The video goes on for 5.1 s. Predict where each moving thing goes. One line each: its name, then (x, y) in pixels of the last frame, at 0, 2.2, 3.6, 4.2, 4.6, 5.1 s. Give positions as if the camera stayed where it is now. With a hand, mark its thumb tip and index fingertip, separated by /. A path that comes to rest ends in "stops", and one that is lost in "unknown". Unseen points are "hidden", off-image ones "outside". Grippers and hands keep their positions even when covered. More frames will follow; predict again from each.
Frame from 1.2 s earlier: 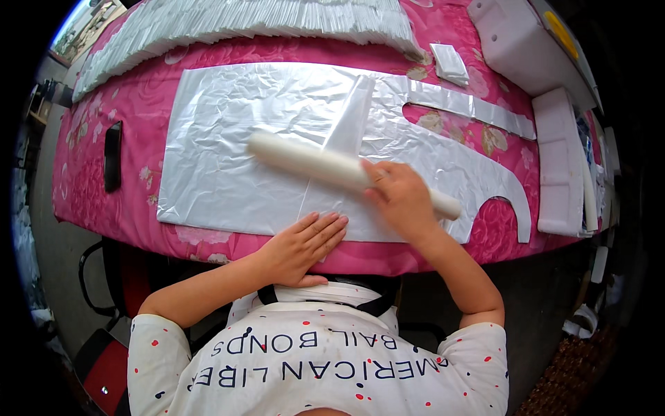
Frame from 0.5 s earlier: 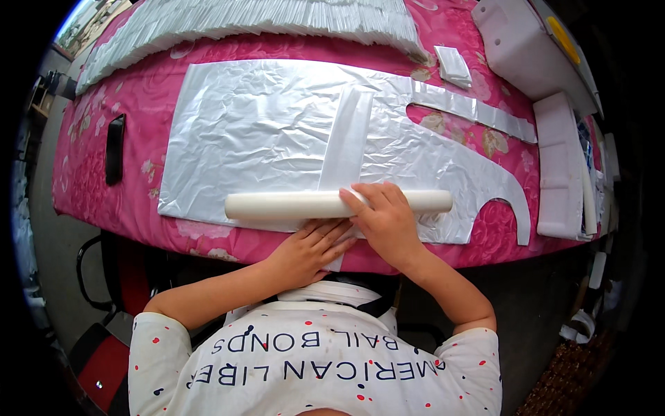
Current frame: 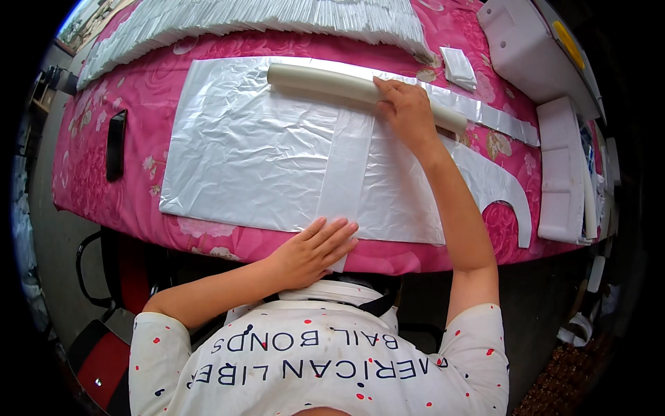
thin white plastic apron: (346, 172) (353, 151) (347, 164) (356, 165) (360, 169) (286, 254)
left hand: (329, 272)/(354, 242) (355, 219)/(349, 169) (330, 183)/(321, 145) (366, 189)/(356, 131) (373, 201)/(357, 136) (282, 276)/(299, 237)
right hand: (381, 107)/(376, 83) (363, 189)/(374, 172) (364, 174)/(365, 181) (364, 169)/(367, 181) (367, 182)/(378, 181) (347, 246)/(349, 226)

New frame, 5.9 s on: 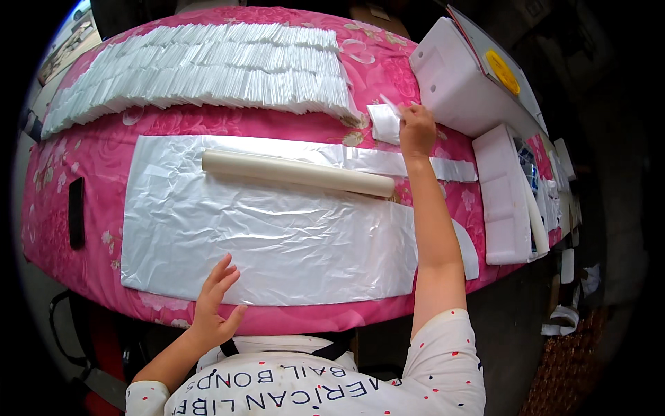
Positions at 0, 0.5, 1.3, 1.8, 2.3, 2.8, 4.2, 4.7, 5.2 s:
white plastic tube: (299, 174) (287, 174) (276, 249) (285, 245) (282, 243) (292, 260) (321, 253) (335, 260) (334, 263)
thin white plastic apron: (391, 106) (387, 121) stops
thin white plastic apron: (275, 220) (275, 220) (298, 224) (302, 221) (259, 245) (259, 225) (283, 223) (295, 229) (272, 219)
left hand: (242, 308)/(239, 273) (249, 308)/(250, 276) (287, 278)/(275, 229) (286, 276)/(269, 229) (281, 216)/(283, 216) (247, 197)/(250, 189) (296, 298)/(306, 253) (342, 319)/(351, 275) (241, 248)/(244, 244)
right hand: (403, 118)/(400, 110) (351, 182)/(349, 155) (350, 256)/(350, 237) (332, 195)/(325, 189) (270, 292)/(260, 259) (306, 312)/(313, 278) (441, 234)/(447, 221) (443, 241)/(446, 240) (311, 325)/(316, 304)

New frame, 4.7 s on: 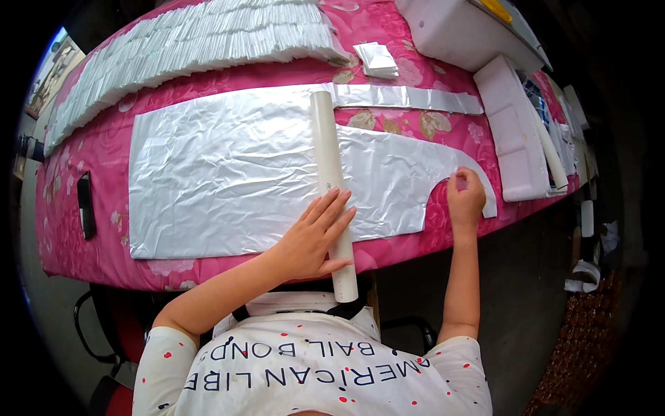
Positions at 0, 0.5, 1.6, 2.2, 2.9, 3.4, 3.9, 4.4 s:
white plastic tube: (334, 193) (317, 196) (322, 201) (189, 233) (126, 212) (94, 232) (117, 235) (106, 246)
thin white plastic apron: (291, 168) (277, 173) (265, 172) (236, 170) (172, 178) (205, 146) (238, 145) (253, 147)
left hand: (351, 261)/(356, 211) (240, 196)/(244, 194) (319, 216)/(315, 176) (149, 213)/(147, 187) (179, 281)/(142, 255) (181, 291)/(205, 248) (238, 275)/(242, 247) (216, 288)/(247, 268)
right hand: (454, 174)/(458, 173) (315, 267)/(317, 242) (340, 265)/(358, 242) (193, 275)/(177, 247) (143, 207)/(134, 174) (145, 161)/(150, 134) (178, 169)/(187, 146) (195, 180)/(200, 159)

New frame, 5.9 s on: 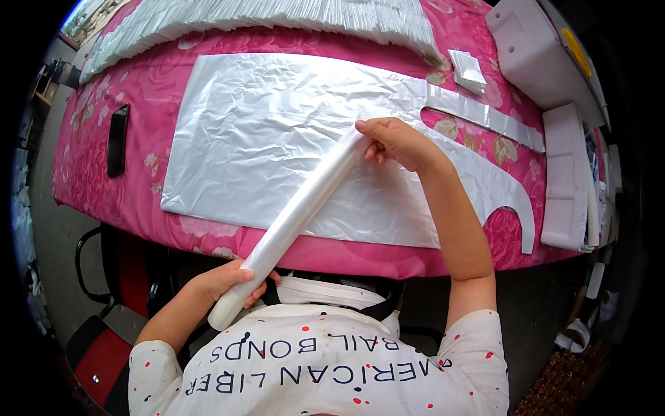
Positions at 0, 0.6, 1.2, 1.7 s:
white plastic tube: (291, 222) (293, 239) (330, 177) (333, 145)
thin white plastic apron: (301, 208) (388, 158) (345, 162) (349, 141)
left hand: (251, 275)/(277, 282) (242, 302)/(254, 295) (292, 204)/(302, 169) (336, 279)/(352, 228)
right hand: (356, 126)/(355, 139) (453, 102)/(448, 107) (384, 84)/(380, 87) (520, 254)/(535, 220)

